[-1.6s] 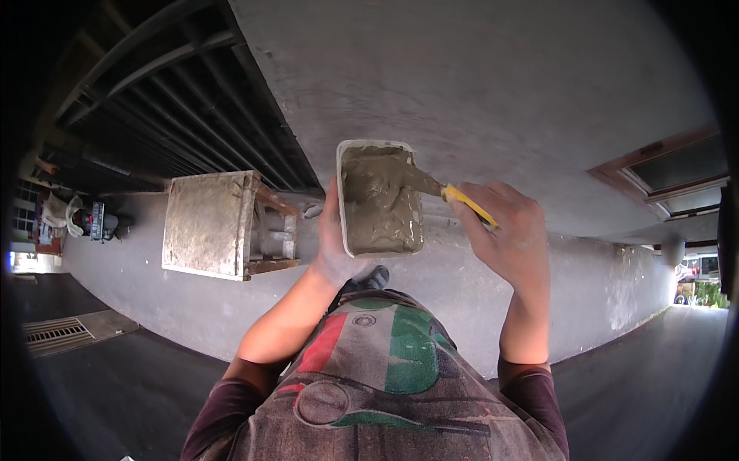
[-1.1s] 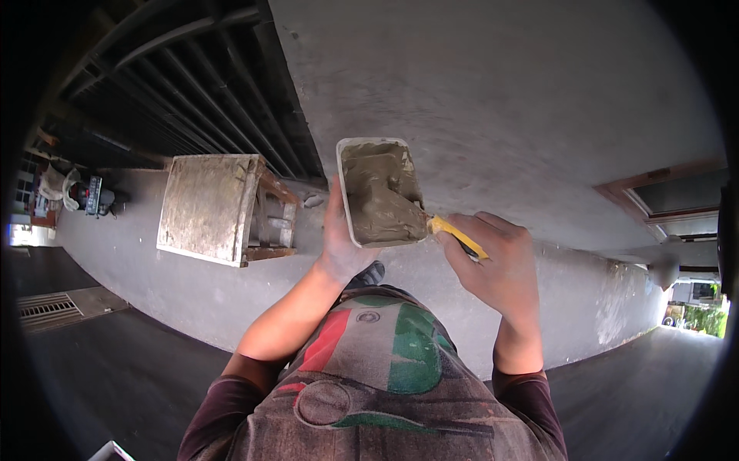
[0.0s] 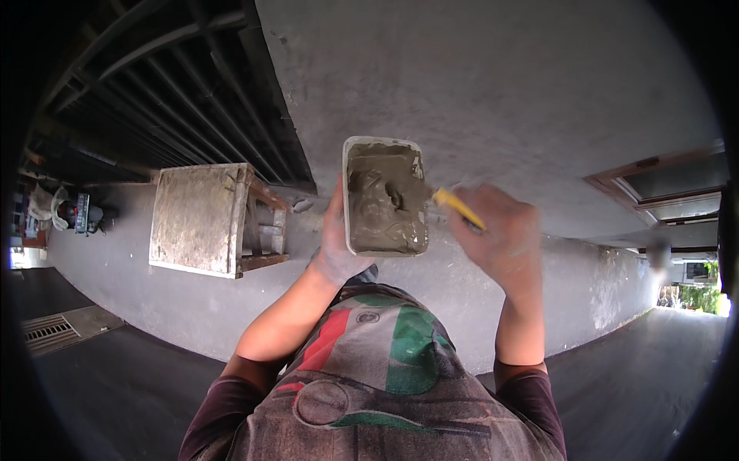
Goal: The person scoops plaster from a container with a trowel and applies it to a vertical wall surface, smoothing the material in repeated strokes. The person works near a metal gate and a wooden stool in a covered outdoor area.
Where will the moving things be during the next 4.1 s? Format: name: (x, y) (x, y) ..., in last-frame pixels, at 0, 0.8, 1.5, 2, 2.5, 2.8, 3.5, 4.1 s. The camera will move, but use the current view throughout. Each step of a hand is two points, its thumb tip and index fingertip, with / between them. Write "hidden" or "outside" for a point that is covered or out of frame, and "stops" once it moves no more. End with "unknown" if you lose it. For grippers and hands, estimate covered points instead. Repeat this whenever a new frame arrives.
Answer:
white rectangular plastic tub of plaster: (385, 197) (333, 190) (325, 218) (315, 215) (308, 209) (311, 214) (299, 226) (309, 247)
putty knife with yellow handle: (438, 196) (360, 226) (369, 262) (365, 260) (330, 263) (327, 262) (378, 262) (332, 240)
left hand: (334, 176)/(393, 166) (293, 172)/(345, 166) (290, 196)/(335, 194) (278, 194)/(327, 189) (262, 191)/(318, 189) (260, 199)/(321, 195) (256, 187)/(318, 202) (279, 207)/(330, 222)
right hand: (450, 208)/(456, 197) (374, 236)/(375, 236) (382, 275)/(373, 274) (376, 276)/(378, 274) (337, 282)/(349, 275) (337, 281)/(339, 280) (391, 273)/(396, 270) (343, 241)/(357, 242)

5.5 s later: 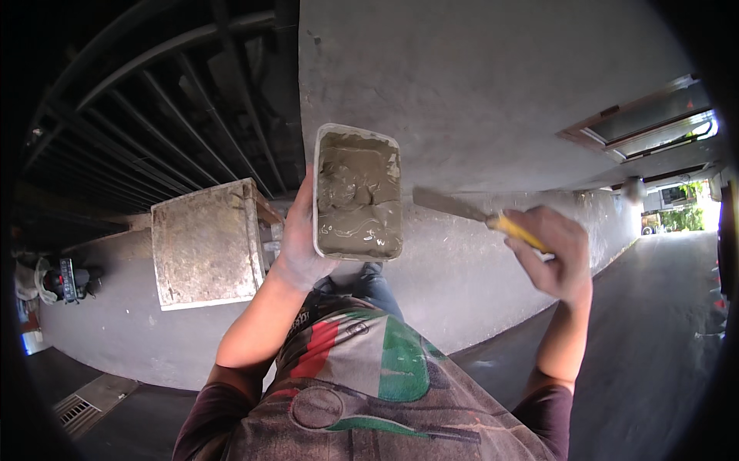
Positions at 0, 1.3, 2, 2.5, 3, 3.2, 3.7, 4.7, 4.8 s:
white rectangular plastic tub of plaster: (358, 192) (379, 213) (379, 222) (386, 230) (366, 225) (368, 214) (352, 217) (343, 218) (350, 220)
putty knife with yellow handle: (488, 219) (443, 215) (427, 228) (419, 232) (432, 227) (445, 213) (429, 218) (417, 180) (423, 183)
left hand: (309, 168)/(359, 157) (341, 189)/(391, 189) (337, 203)/(388, 195) (344, 202)/(394, 205) (321, 202)/(376, 198) (316, 190)/(376, 180) (309, 198)/(355, 181) (308, 229)/(332, 198) (312, 232)/(335, 198)
right hand: (512, 240)/(511, 216) (459, 210)/(459, 200) (446, 224)/(440, 221) (440, 233)/(428, 219) (451, 230)/(437, 221) (463, 222)/(454, 212) (449, 232)/(433, 220) (436, 189)/(425, 187) (441, 188)/(429, 188)

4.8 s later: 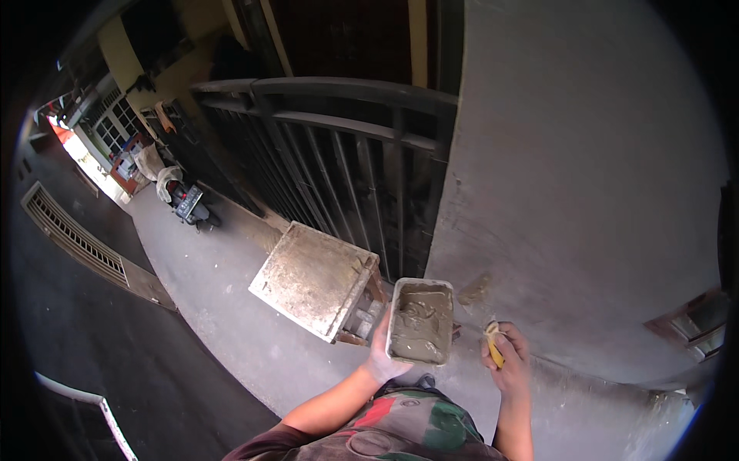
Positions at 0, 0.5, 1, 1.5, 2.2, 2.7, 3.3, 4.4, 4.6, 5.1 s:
white rectangular plastic tub of plaster: (420, 322) (431, 322) (461, 328) (452, 336) (446, 327) (438, 318) (407, 348) (367, 306) (369, 303) (377, 293)
putty knife with yellow handle: (488, 324) (487, 328) (504, 338) (495, 340) (517, 342) (518, 345) (480, 296) (463, 247) (468, 248) (474, 264)
left hand: (390, 313)/(420, 301) (394, 314)/(431, 300) (430, 318)/(466, 301) (423, 323)/(453, 310) (415, 310)/(453, 301) (402, 309)/(439, 293) (375, 344)/(404, 327) (338, 293)/(368, 287) (341, 288)/(370, 285) (350, 277)/(382, 274)
right hand: (498, 334)/(491, 330) (496, 338)/(489, 330) (510, 349)/(505, 339) (508, 350)/(500, 343) (528, 354)/(527, 338) (535, 348)/(519, 350) (483, 308)/(480, 302) (473, 250)/(463, 258) (479, 250)/(469, 258) (484, 267)/(474, 274)

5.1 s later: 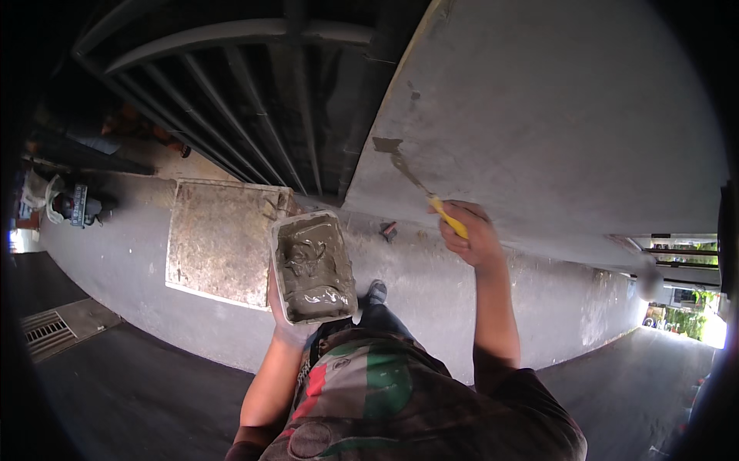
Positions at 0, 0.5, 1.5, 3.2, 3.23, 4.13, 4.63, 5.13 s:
putty knife with yellow handle: (432, 199) (416, 175) (415, 175) (386, 220) (384, 217) (422, 197) (388, 182) (422, 176)
right hand: (448, 204)/(433, 211) (431, 176)/(417, 188) (429, 177)/(419, 186) (392, 228)/(394, 233) (393, 223)/(394, 229) (433, 201)/(427, 214) (399, 183)/(394, 194) (440, 177)/(430, 187)

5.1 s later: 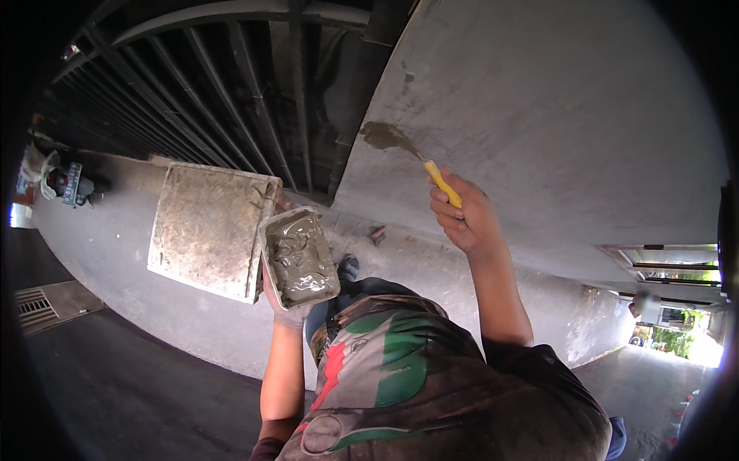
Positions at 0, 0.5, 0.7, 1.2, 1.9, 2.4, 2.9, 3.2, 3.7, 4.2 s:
white rectangular plastic tub of plaster: (299, 258) (308, 254) (324, 240) (372, 211) (385, 205) (361, 191) (372, 210) (346, 210) (310, 216) (318, 232)
putty knife with yellow handle: (426, 165) (444, 204) (444, 212) (443, 231) (452, 225) (507, 218) (463, 165) (426, 185) (418, 226) (404, 267)
left hand: (262, 257)/(287, 232) (270, 252)/(302, 227) (286, 235)/(315, 210) (318, 204)/(369, 175) (322, 202)/(375, 161) (296, 190)/(366, 147) (317, 196)/(373, 168) (294, 203)/(342, 172) (261, 210)/(310, 178) (270, 221)/(324, 193)
right hand: (445, 167)/(433, 178) (451, 222)/(447, 217) (450, 234)/(446, 221) (441, 254)/(450, 226) (450, 246)/(452, 228) (509, 234)/(512, 206) (489, 167)/(473, 147) (442, 175)/(431, 161) (433, 223)/(421, 212) (423, 269)/(411, 253)

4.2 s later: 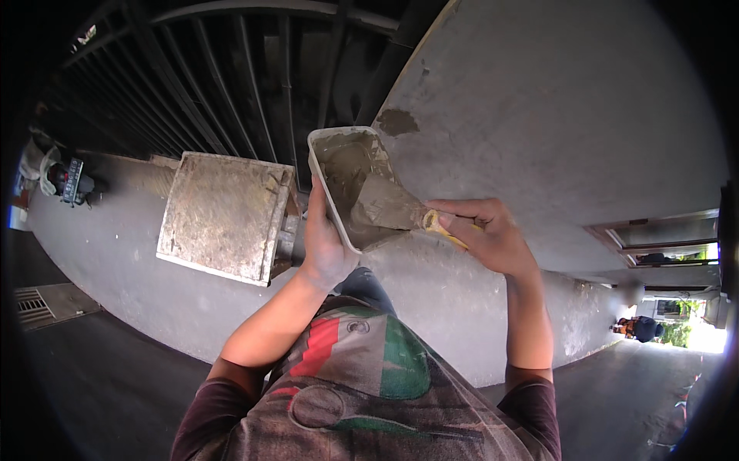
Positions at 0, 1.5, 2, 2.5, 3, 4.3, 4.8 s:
white rectangular plastic tub of plaster: (356, 189) (320, 230) (319, 234) (321, 229) (309, 237) (303, 240) (297, 244)
putty knife with yellow handle: (426, 218) (433, 146) (439, 156) (423, 142) (417, 144) (423, 133) (424, 167)
left hand: (315, 179)/(361, 158) (287, 229)/(307, 208) (283, 231)/(307, 211) (282, 225)/(313, 208) (270, 231)/(302, 214) (265, 236)/(295, 218) (260, 239)/(291, 219)
right hand: (443, 216)/(431, 208) (454, 171)/(427, 148) (461, 176)/(436, 154) (444, 168)/(418, 140) (440, 166)/(408, 144) (445, 155)/(420, 131) (441, 192)/(422, 161)

